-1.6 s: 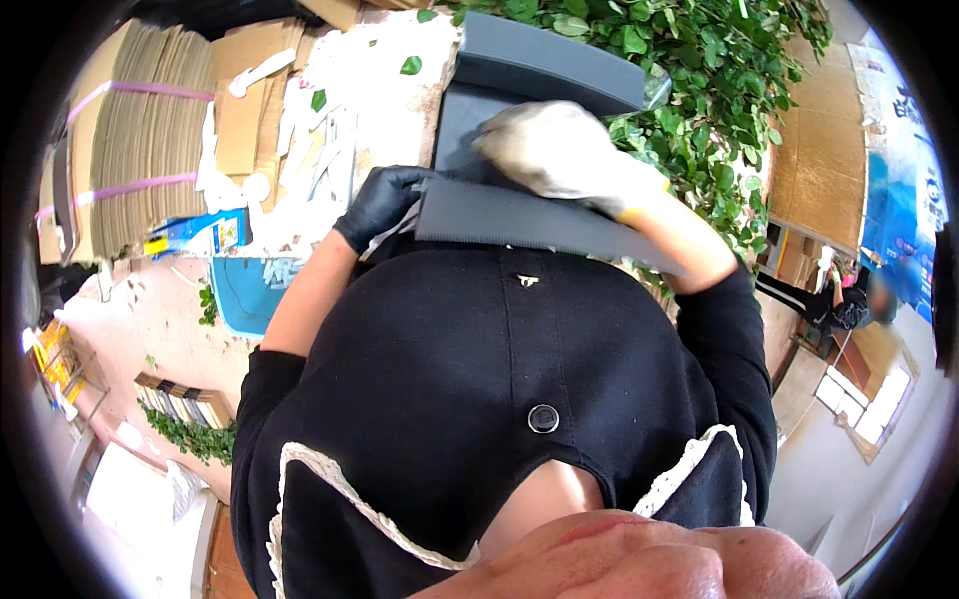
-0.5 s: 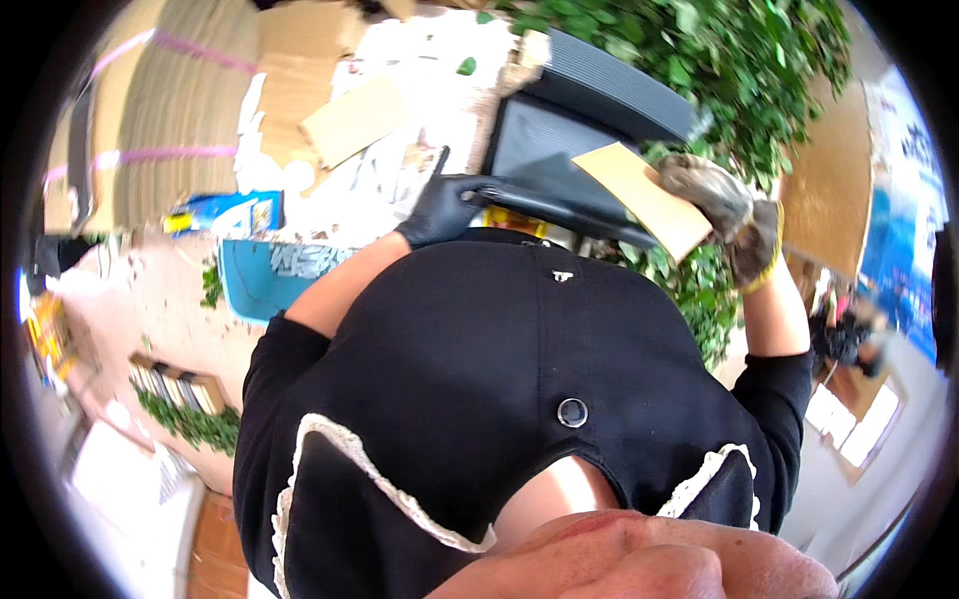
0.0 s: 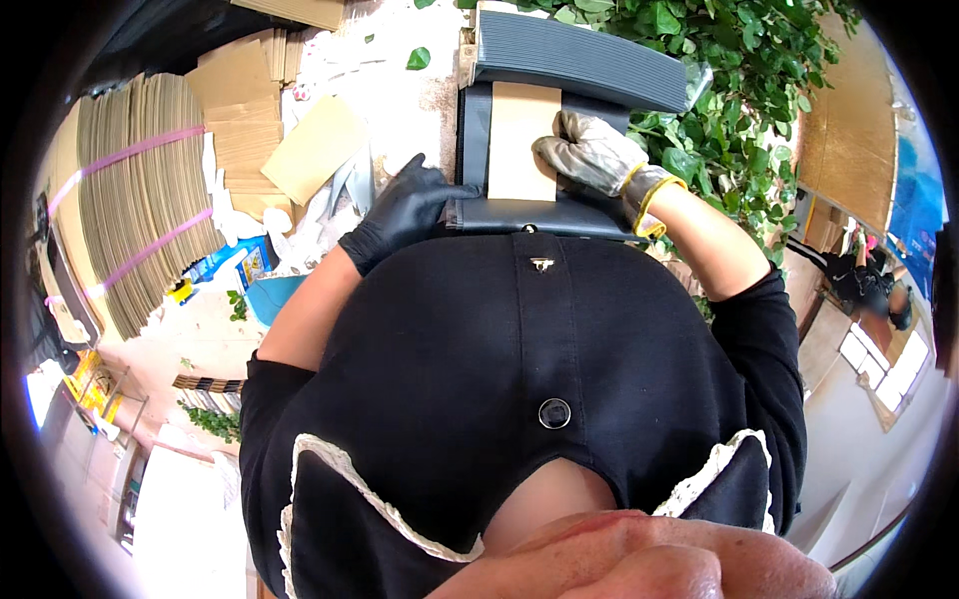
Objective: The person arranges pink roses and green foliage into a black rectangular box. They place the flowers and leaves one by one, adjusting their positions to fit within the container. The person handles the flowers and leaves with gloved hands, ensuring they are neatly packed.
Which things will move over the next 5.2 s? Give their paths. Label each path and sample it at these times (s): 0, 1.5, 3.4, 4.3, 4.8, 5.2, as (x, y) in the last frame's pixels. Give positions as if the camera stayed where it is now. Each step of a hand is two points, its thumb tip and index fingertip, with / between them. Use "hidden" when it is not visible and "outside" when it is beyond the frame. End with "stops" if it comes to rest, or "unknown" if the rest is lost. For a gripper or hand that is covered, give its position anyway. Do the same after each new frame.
black corrugated wrapping sheet: (557, 135) (569, 113) stops
small brown cardboard piece: (524, 142) (551, 121) stops
pink rose with leafy stem: hidden hidden (554, 164) (587, 194) stops
pink rose with leafy stem: hidden hidden hidden hidden outside (759, 20)
left hand: (440, 200)/(469, 183) (477, 153)/(502, 152) (501, 148)/(513, 153) (487, 179)/(519, 155) (468, 184)/(483, 140) (483, 187)/(502, 132)
right hand: (542, 143)/(561, 155) outside (652, 204)/(639, 179) (652, 195)/(648, 173) outside unknown

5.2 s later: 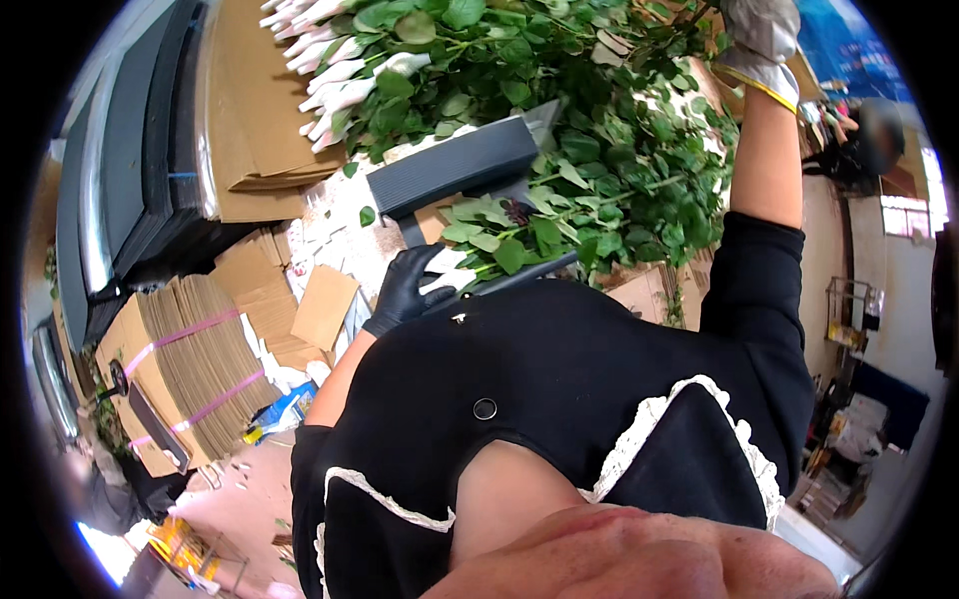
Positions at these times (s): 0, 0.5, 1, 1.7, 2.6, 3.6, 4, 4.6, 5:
pink rose with leafy stem: (517, 45) outside (378, 77) (499, 218) stops
pink rose with leafy stem: hidden hidden hidden (519, 108) (504, 91) (488, 192) stops
pink rose with leafy stem: hidden hidden hidden hidden hidden hidden (461, 74) (580, 165) (491, 150)
left hand: (452, 289)/(442, 243) (446, 275)/(457, 243) (441, 275)/(444, 236) (444, 282)/(450, 249) (445, 269)/(432, 230) (450, 267)/(442, 226) (448, 270)/(439, 226) (435, 257)/(426, 213) (434, 261)/(425, 222)
right hand: outside (635, 4)/outside (543, 92)/(533, 74) (560, 210)/(553, 206) (555, 99)/(560, 72) (574, 132)/(567, 102) (523, 66)/(517, 59) (567, 188)/(572, 150) (482, 201)/(483, 177)

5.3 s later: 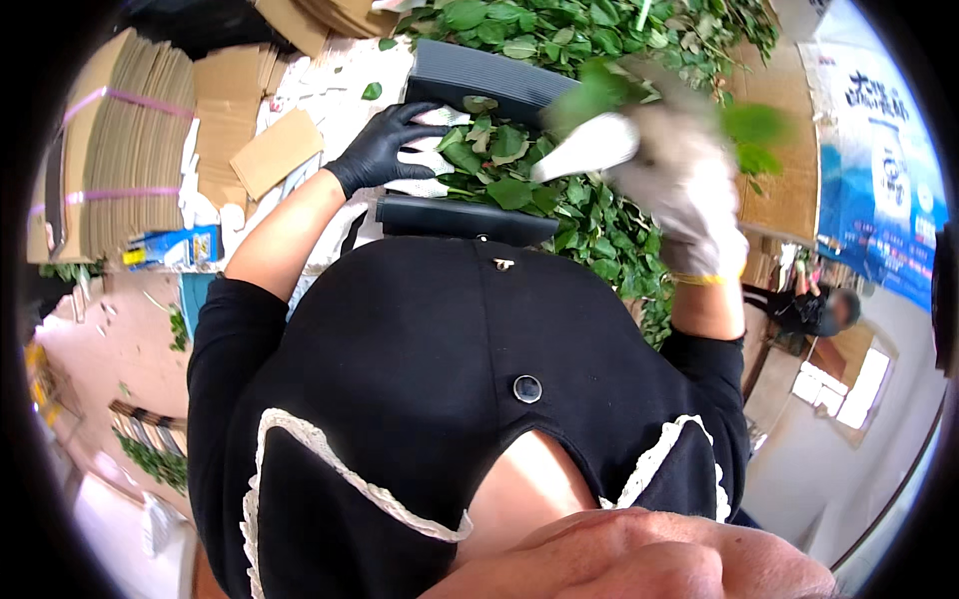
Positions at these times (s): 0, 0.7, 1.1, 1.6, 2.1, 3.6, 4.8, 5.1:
pink rose with leafy stem: (637, 127) (494, 187) (493, 186) (489, 182) (493, 189) (614, 103) hidden hidden
left hand: (427, 174)/(446, 133) (414, 148)/(410, 136) (416, 141)/(419, 141) (411, 112)/(409, 119) (329, 97)/(334, 92) (417, 202)/(436, 163) (429, 162)/(441, 115) (424, 162)/(439, 121)
right hand: (620, 127)/(627, 100) (474, 185)/(457, 158) (479, 185)/(459, 157) (476, 182)/(454, 151) (473, 188)/(455, 156) (673, 82)/(667, 69) (551, 135)/(543, 110) (603, 172)/(598, 160)

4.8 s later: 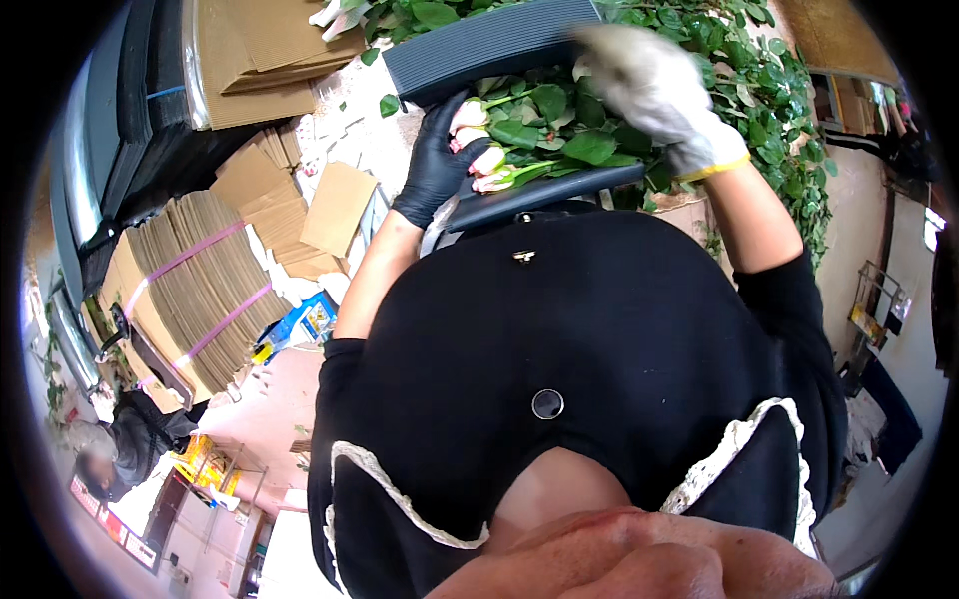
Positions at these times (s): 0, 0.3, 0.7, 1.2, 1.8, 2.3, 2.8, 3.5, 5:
pink rose with leafy stem: hidden hidden hidden outside (575, 64) (549, 60) (511, 83) (507, 77) (503, 85)
left hand: (485, 144)/(469, 94) (480, 145)/(471, 100) (475, 148)/(467, 106) (477, 145)/(472, 100) (481, 136)/(476, 99) (488, 128)/(482, 93) (499, 147)/(489, 107) (499, 137)/(487, 96) (499, 169)/(493, 130)
right hand: (593, 67)/(568, 43) (670, 77)/(659, 64) (638, 3)/outside outside (737, 74)/(727, 29) (520, 88)/(531, 77) (511, 91)/(499, 78) (528, 95)/(499, 76) (497, 109)/(516, 105)

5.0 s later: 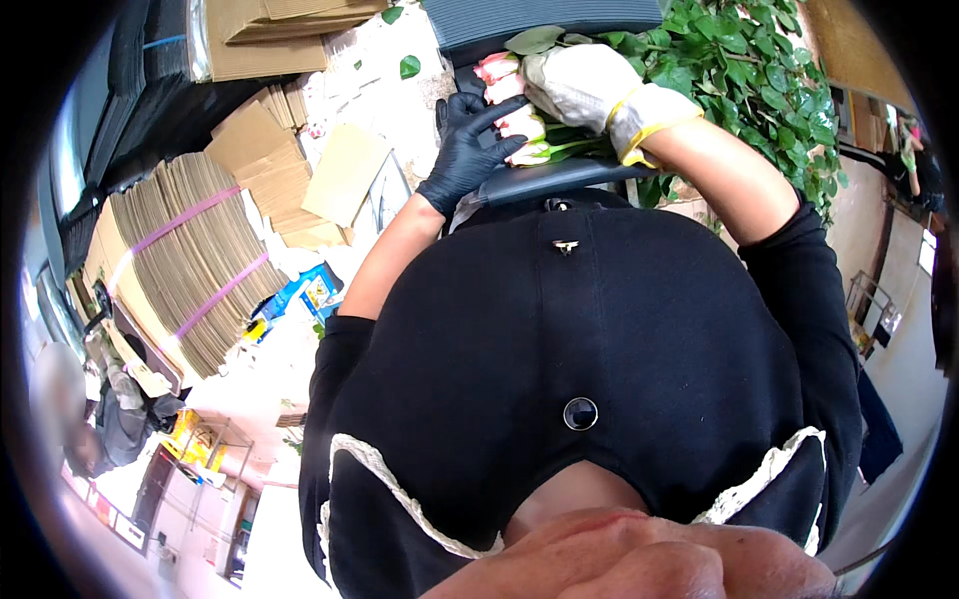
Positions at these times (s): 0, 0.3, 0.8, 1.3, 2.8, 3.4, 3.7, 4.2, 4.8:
black corrugated wrapping sheet: (542, 82) (542, 82) (542, 82) (542, 82) (567, 83) (568, 85) (558, 92) (564, 75) (564, 75)
small brown cardboard piece: hidden hidden hidden hidden (289, 127) (556, 97) (540, 110) (545, 114) (531, 107)
pink rose with leafy stem: (539, 60) (537, 65) (559, 63) (559, 63) hidden hidden hidden hidden hidden
left hand: (523, 146)/(521, 106) (524, 149)/(522, 110) (517, 150)/(518, 108) (412, 144)/(417, 128) (495, 71)/(470, 48) (465, 60)/(465, 57) (458, 73)/(456, 73) (530, 162)/(550, 72) (532, 147)/(541, 135)
right hand: (530, 83)/(550, 82) (525, 87)/(538, 83) (532, 153)/(540, 139) (701, 144)/(683, 116) (312, 102)/(322, 78) (585, 91)/(584, 81) (544, 99)/(559, 109) (554, 102)/(573, 101) outside

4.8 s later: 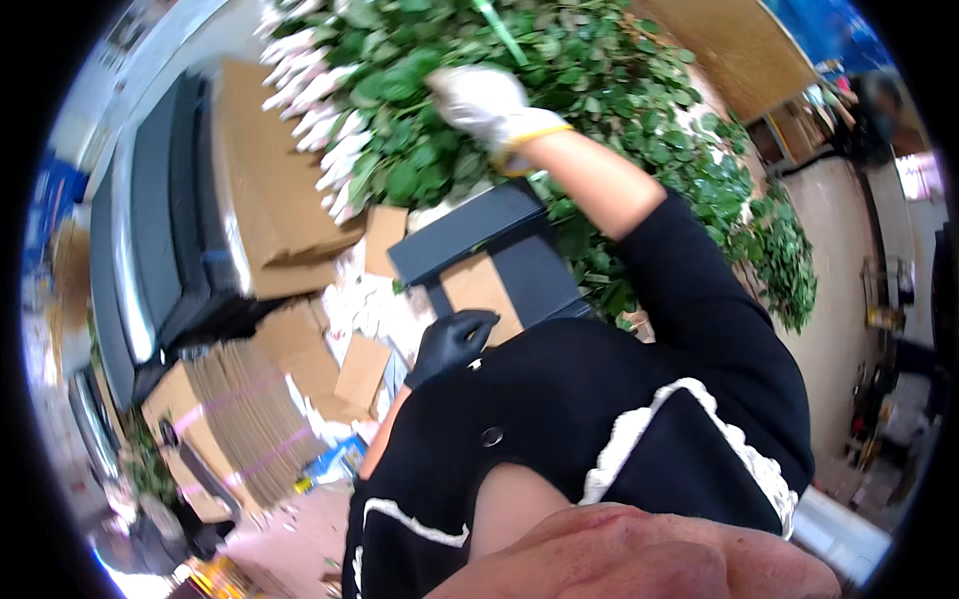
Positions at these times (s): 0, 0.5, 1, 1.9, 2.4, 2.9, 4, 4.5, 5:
bunch of leafy roses in white sleeves: (420, 102) (521, 35) (405, 113) (474, 124) (595, 83) (767, 63) (528, 121) (799, 80) (796, 111)
left hand: (486, 331)/(492, 319) (479, 324)/(486, 318) (273, 187)/(326, 139) (367, 150)/(370, 84) (367, 198)/(349, 169) (292, 120)/(297, 84) (312, 121)/(303, 109) (356, 215)/(340, 191) (344, 241)/(332, 208)
right hand: (437, 105)/(441, 100) outside (475, 58)/(445, 53) (438, 130)/(404, 67) unknown

